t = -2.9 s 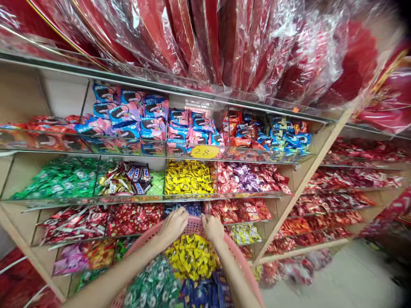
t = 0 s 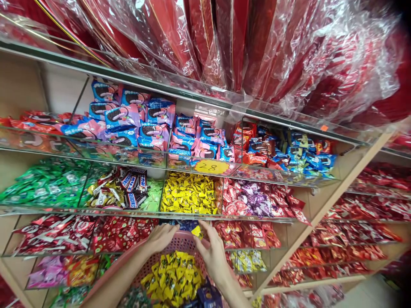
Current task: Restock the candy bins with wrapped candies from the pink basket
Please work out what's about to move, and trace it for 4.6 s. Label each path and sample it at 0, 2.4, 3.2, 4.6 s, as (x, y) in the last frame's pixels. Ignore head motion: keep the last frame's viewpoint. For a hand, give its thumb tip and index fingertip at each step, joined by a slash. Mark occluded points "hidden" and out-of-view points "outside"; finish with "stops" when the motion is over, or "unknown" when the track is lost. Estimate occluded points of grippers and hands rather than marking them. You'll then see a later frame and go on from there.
pink plastic basket: (172, 278) (170, 285) (170, 288) (170, 289)
right hand: (199, 239)/(199, 222) (212, 183)/(208, 181) (206, 188)/(210, 174) (259, 287)/(256, 276)

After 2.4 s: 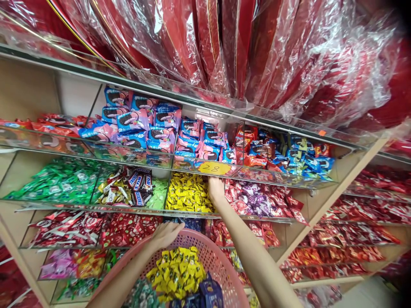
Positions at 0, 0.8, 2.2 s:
right hand: (214, 183)/(210, 180) (208, 188)/(212, 174) (257, 281)/(255, 271)

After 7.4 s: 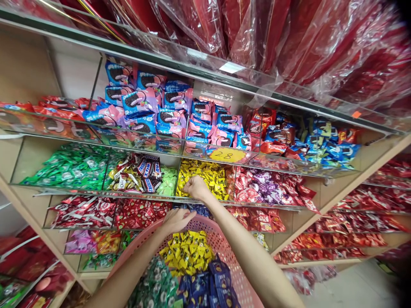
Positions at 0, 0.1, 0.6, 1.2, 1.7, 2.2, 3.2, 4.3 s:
right hand: (185, 190)/(185, 192) (186, 187)/(187, 190) (196, 238)/(196, 240) (173, 256)/(179, 264) (218, 194)/(218, 199) (229, 186)/(228, 193) (218, 187)/(219, 186) (209, 201)/(208, 203)

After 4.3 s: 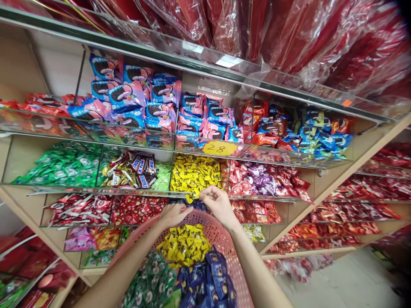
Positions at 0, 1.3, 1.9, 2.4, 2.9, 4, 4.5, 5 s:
pink plastic basket: (182, 264) (181, 261) (179, 256) (180, 258) (178, 263) (181, 260) (180, 258) (179, 256)
yellow wrapped candy: hidden hidden hidden hidden hidden hidden (182, 229) (203, 177)
right hand: (202, 194)/(202, 196) (185, 233)/(185, 231) (206, 180)/(209, 175) (212, 172)/(213, 173) (187, 234)/(187, 235) (182, 232)/(182, 236) (184, 230)/(186, 236) (203, 178)/(203, 178)

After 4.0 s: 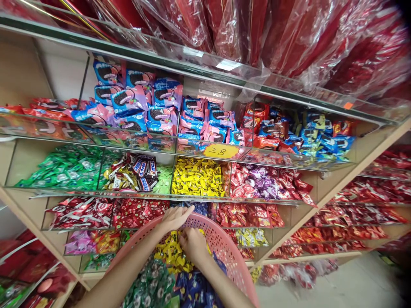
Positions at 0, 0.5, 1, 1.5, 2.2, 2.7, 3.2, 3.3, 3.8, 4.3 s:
yellow wrapped candy: hidden (183, 233) (204, 180) (205, 182) (206, 183) (210, 182) hidden hidden hidden hidden
right hand: (184, 236)/(183, 240) (185, 234)/(188, 241) (205, 181)/(204, 181) (203, 183)/(205, 186) (206, 183)/(205, 187) (208, 180)/(208, 184) (191, 250)/(188, 251) (180, 258)/(180, 259) (163, 254)/(167, 251) (200, 214)/(200, 218)

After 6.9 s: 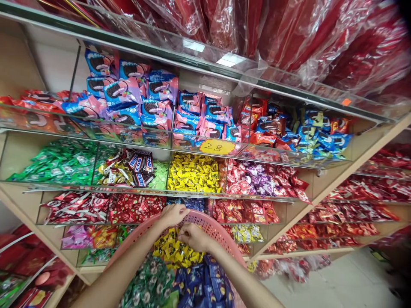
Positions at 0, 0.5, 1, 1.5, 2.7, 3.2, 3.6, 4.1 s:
pink plastic basket: (177, 264) (178, 259) (180, 255) (180, 249) (177, 255) (175, 262) (173, 261) (170, 265)
left hand: (190, 209)/(185, 214) (189, 209)/(185, 212) (189, 209)/(184, 214) (189, 209)/(184, 214) (186, 209)/(181, 214) (181, 213)/(176, 217) stops
right hand: (180, 238)/(180, 242) (178, 227)/(173, 228) (196, 177)/(195, 177) (194, 169)/(191, 164) (195, 165)/(192, 167) (197, 166)/(195, 168) (199, 166)/(197, 167) (181, 219)/(180, 221)

